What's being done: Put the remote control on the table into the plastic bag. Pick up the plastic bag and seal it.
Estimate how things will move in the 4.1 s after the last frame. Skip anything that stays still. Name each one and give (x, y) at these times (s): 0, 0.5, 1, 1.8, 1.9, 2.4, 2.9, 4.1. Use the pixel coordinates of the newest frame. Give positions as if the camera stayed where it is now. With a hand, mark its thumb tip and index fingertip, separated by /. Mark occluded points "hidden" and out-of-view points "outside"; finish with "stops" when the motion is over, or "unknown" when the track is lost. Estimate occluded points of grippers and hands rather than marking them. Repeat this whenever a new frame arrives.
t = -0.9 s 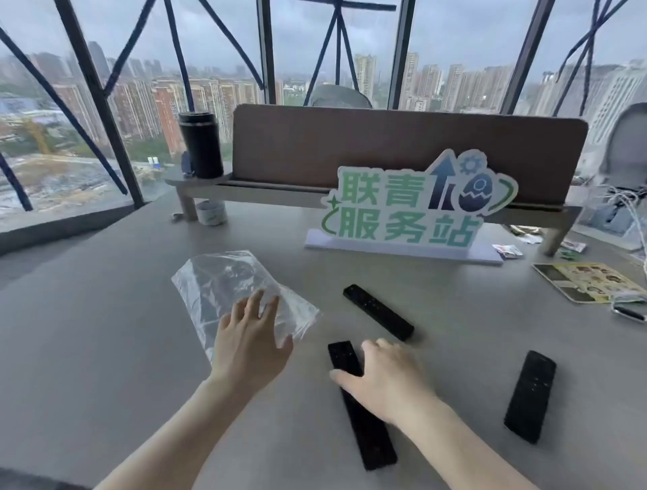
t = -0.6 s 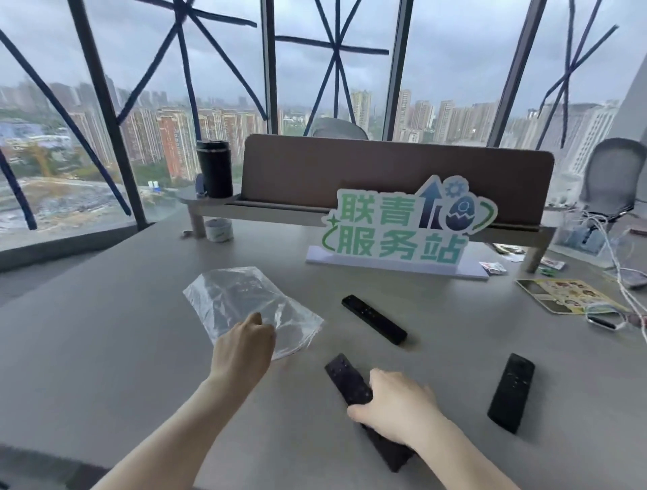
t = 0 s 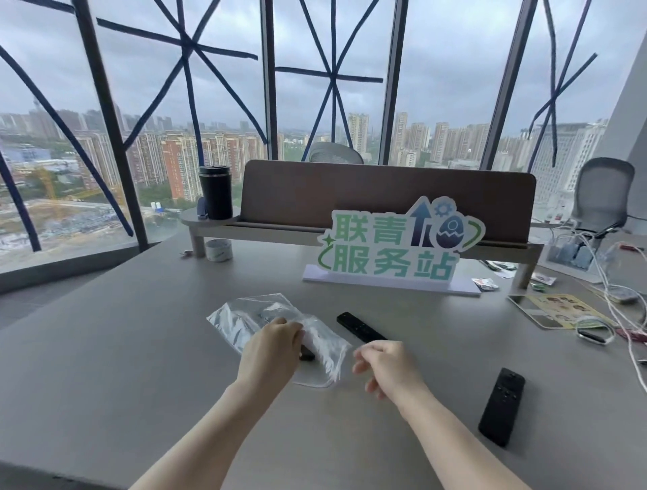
clear plastic zip bag: (278, 335) (279, 336) (308, 330) (309, 353) (308, 353) (300, 354) (303, 357) (422, 356)
black remote control: (283, 337) (283, 337) (283, 337) (283, 337) (283, 337) (283, 337) (266, 351) (414, 414)
black remote control: (365, 331) (369, 333) (375, 351) (348, 361) (348, 361) (333, 354) (317, 347) (423, 396)
black remote control: (501, 405) (501, 405) (501, 405) (486, 413) (467, 408) (336, 372) (312, 377) (369, 397)
left hand: (298, 328)/(297, 343) (298, 342)/(293, 355) (363, 308)/(366, 320) (344, 355)/(344, 370) (342, 352)/(344, 371) (322, 335)/(329, 336) (268, 391)/(286, 376) (353, 247)/(358, 254)
right hand: (366, 354)/(354, 359) (374, 351)/(384, 352) (391, 346)/(387, 369) (486, 421)/(498, 430) (474, 412)/(477, 422) (383, 367)/(380, 368) (383, 357)/(369, 356) (500, 238)/(492, 237)

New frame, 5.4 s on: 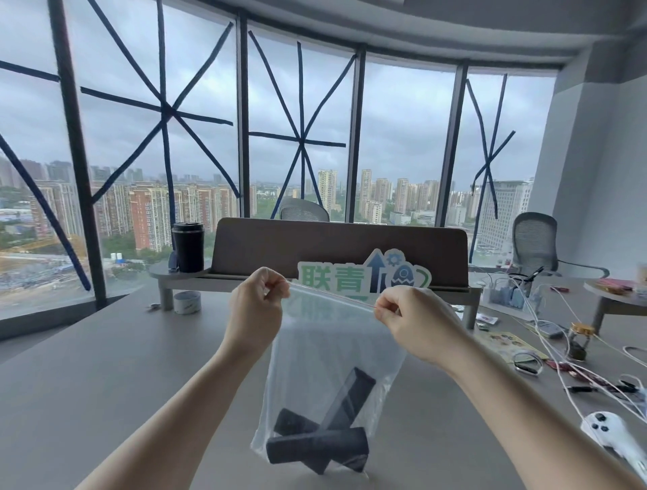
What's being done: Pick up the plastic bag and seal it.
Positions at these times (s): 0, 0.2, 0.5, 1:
clear plastic zip bag: (329, 376) (320, 378) (311, 377) (249, 335)
black remote control: (315, 441) (307, 444) (302, 440) (237, 370)
black remote control: (339, 417) (331, 416) (324, 416) (264, 358)
black remote control: (316, 446) (307, 448) (299, 448) (243, 385)
left hand: (277, 289)/(287, 293) (256, 293)/(268, 295) (246, 293)/(257, 295) (201, 272)/(208, 272)
right hand: (374, 306)/(377, 317) (382, 314)/(385, 325) (384, 309)/(389, 323) (302, 264)/(297, 275)

